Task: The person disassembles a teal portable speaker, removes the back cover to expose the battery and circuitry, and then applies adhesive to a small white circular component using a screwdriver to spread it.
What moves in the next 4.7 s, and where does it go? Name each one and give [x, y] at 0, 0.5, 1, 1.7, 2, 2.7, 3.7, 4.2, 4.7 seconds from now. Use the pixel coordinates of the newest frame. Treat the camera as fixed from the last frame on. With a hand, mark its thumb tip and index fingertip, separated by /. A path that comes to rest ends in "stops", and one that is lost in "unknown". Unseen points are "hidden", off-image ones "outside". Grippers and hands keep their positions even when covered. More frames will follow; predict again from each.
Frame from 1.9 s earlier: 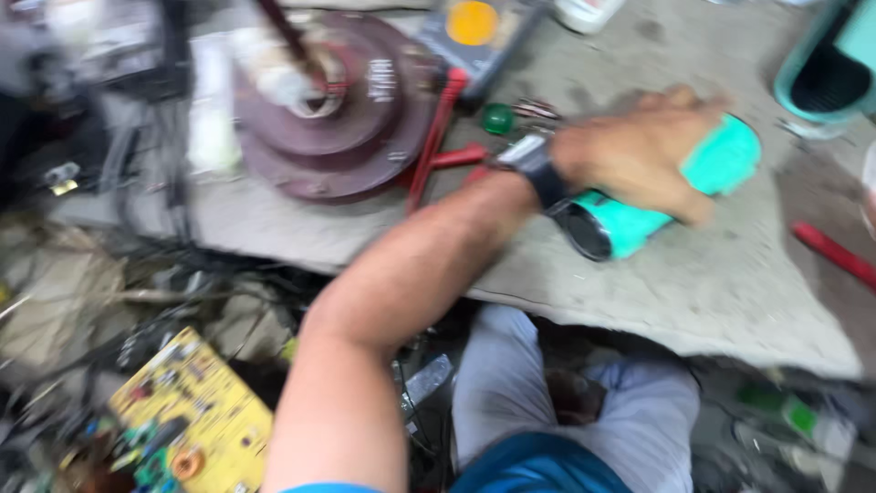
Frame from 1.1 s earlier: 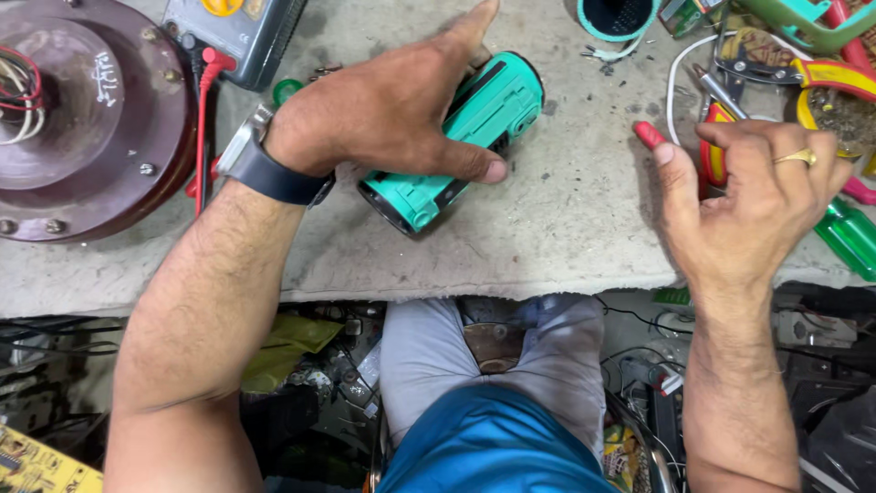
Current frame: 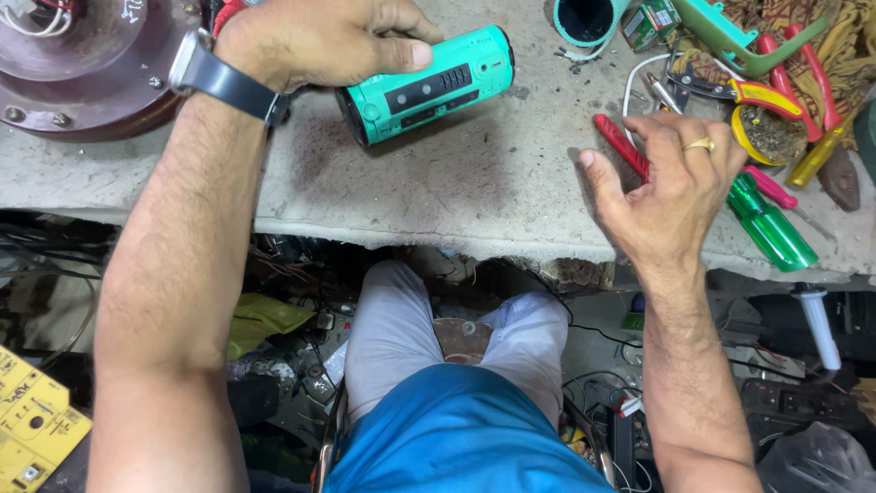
teal portable speaker body: [427, 86] [430, 84] [437, 91] [448, 89] stops
teal speaker cover panel: [433, 89] [436, 78] [442, 78] [453, 79] stops
left hand: [423, 62]/[429, 37] [407, 38]/[395, 42] [418, 47]/[382, 53] [447, 122]/[428, 52] stops
right hand: [588, 162]/[630, 131] [504, 91]/[495, 5] [500, 127]/[484, 37] [532, 55]/[510, 35] [529, 58]/[513, 36] [530, 54]/[510, 37] outside/[573, 20] [555, 6]/[555, 28] [547, 11]/[546, 31]

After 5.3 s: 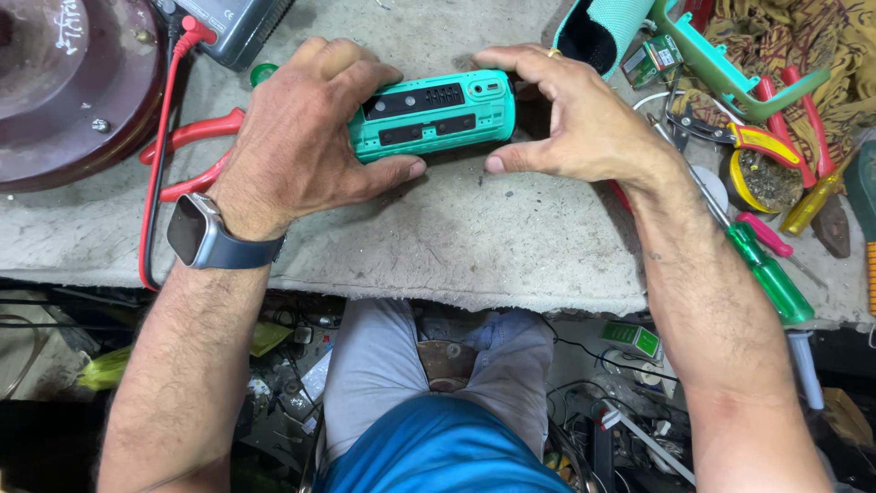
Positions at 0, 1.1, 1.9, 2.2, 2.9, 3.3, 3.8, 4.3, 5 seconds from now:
teal speaker cover panel: [431, 101] [448, 104] [446, 105] [422, 107] [424, 106] [427, 109] [432, 131] stops
left hand: [412, 170]/[394, 79] [439, 160]/[419, 102] [423, 136]/[436, 89] [376, 157]/[368, 61] [358, 181]/[341, 97] [355, 161]/[328, 104] [342, 180]/[334, 108] [352, 188]/[337, 112] [369, 183]/[351, 99]
right hand: [494, 172]/[478, 57] [506, 134]/[486, 59] [516, 89]/[488, 62] [512, 105]/[483, 59] [492, 157]/[480, 63] [487, 160]/[481, 65] [486, 166]/[508, 86] [485, 154]/[504, 87] [492, 155]/[501, 87]

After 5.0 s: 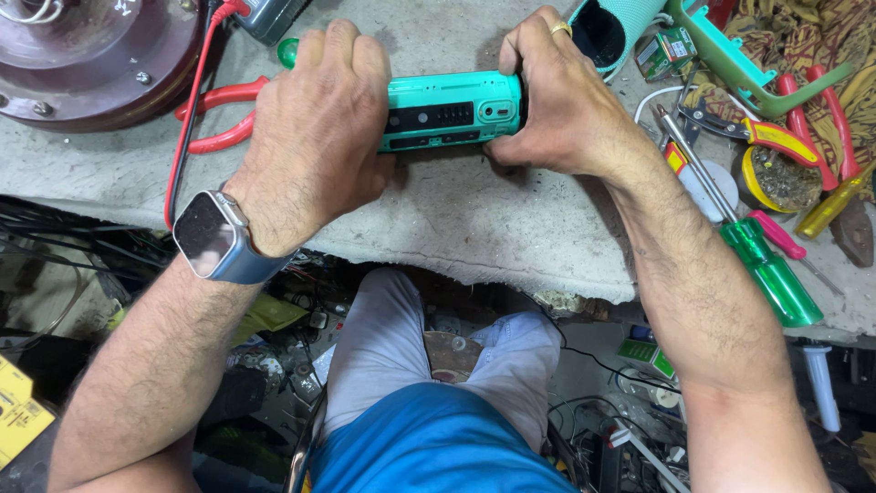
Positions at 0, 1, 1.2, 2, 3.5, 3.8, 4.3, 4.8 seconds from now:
teal portable speaker body: [438, 112] [447, 104] [458, 106] [486, 109] [459, 129] [440, 134] [426, 133] [444, 113]
teal speaker cover panel: [443, 116] [467, 95] [472, 101] [479, 133] [475, 194] [508, 227] [503, 211] [482, 196]
left hand: [379, 157]/[366, 72] [417, 123]/[413, 81] [419, 127]/[421, 90] [412, 120]/[437, 81] [447, 247]/[432, 132] [462, 223]/[432, 97] [395, 173]/[383, 99] [411, 164]/[390, 80]
right hand: [502, 141]/[513, 73] [520, 135]/[513, 54] [554, 77]/[561, 58] [549, 139]/[526, 115] [494, 223]/[506, 199] [560, 239]/[565, 219] [566, 234]/[563, 203] [546, 215]/[544, 195]

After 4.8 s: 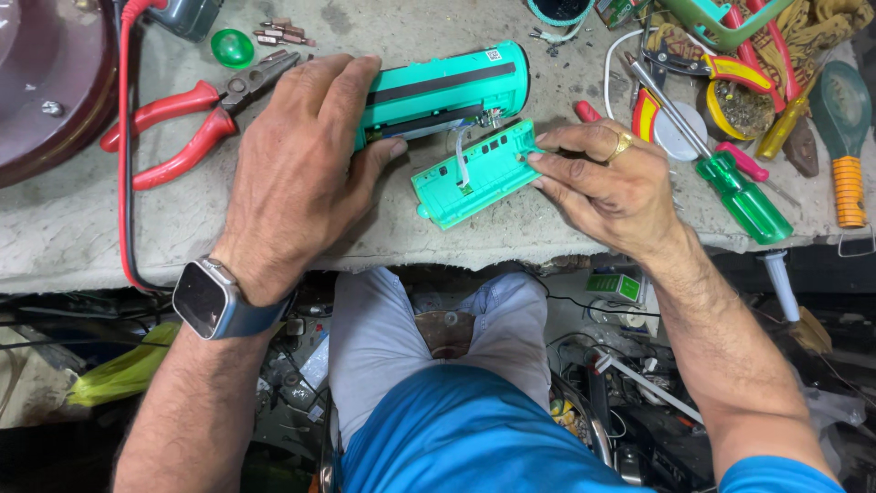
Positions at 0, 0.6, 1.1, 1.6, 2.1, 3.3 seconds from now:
teal portable speaker body: [435, 93] [436, 94] [436, 94] [435, 96] [430, 95] [419, 84]
teal speaker cover panel: [479, 174] [482, 174] [484, 174] [484, 176] [485, 177] [445, 142]
left hand: [397, 153]/[364, 62] [395, 152]/[360, 61] [396, 151]/[357, 54] [398, 147]/[351, 59] [391, 129]/[357, 57] [300, 143]/[230, 77]
right hand: [535, 180]/[534, 161] [528, 210]/[543, 154] [528, 216]/[548, 149] [526, 217]/[546, 127] [524, 203]/[548, 162] [574, 195]/[617, 185]

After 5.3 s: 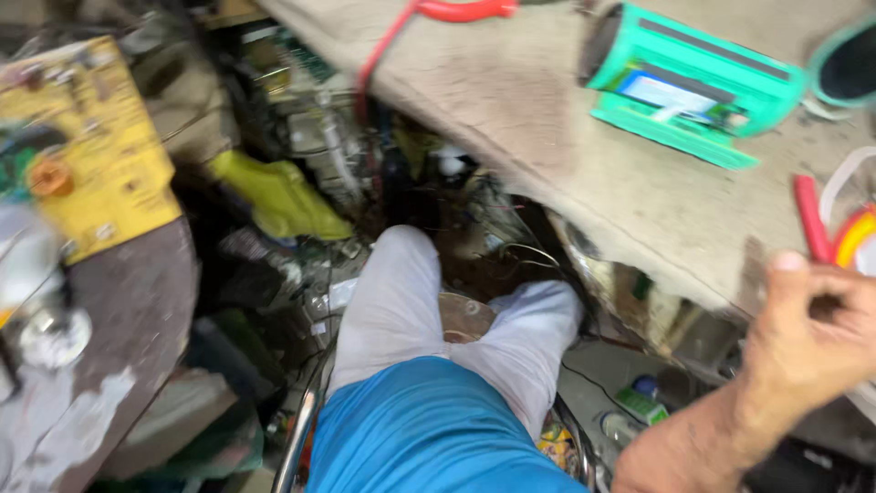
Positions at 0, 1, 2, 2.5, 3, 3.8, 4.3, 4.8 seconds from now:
green and white adhesive box: hidden [183, 349] [864, 290] [866, 288] [843, 281] outside outside outside
right hand: [784, 277]/[789, 296] [683, 387]/[686, 281] outside/[843, 263] outside/[860, 257] outside outside outside outside

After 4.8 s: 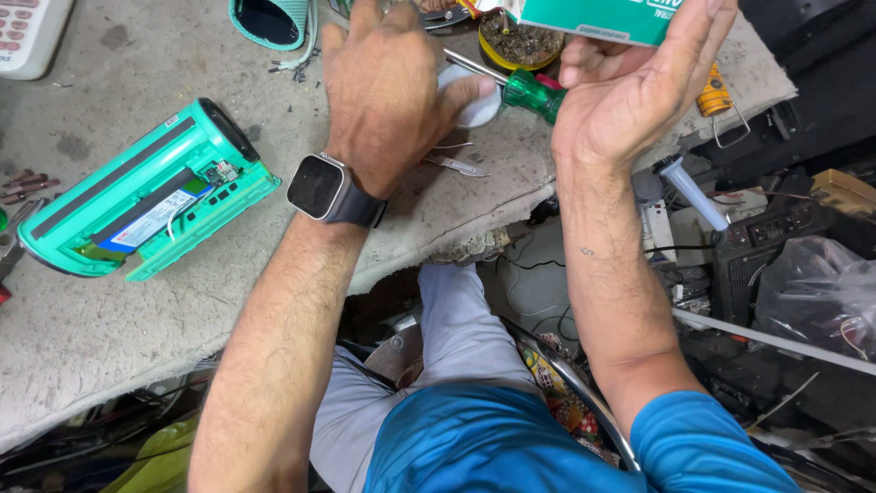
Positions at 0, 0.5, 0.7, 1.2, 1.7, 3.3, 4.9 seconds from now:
green and white adhesive box: [600, 18] [599, 16] [604, 11] [643, 6] [667, 8] [527, 2] outside
small white plastic disc: [469, 96] [470, 96] [474, 90] [451, 64] [368, 189] [375, 179] [375, 179]
left hand: [480, 90]/[433, 69] [474, 95]/[438, 77] [485, 127]/[437, 58] [465, 76]/[431, 53] [364, 217]/[332, 157] [372, 220]/[269, 142] unknown
right hand: [711, 8]/outside [720, 11]/outside [718, 6]/outside [729, 0]/outside [720, 5]/[649, 1] outside outside

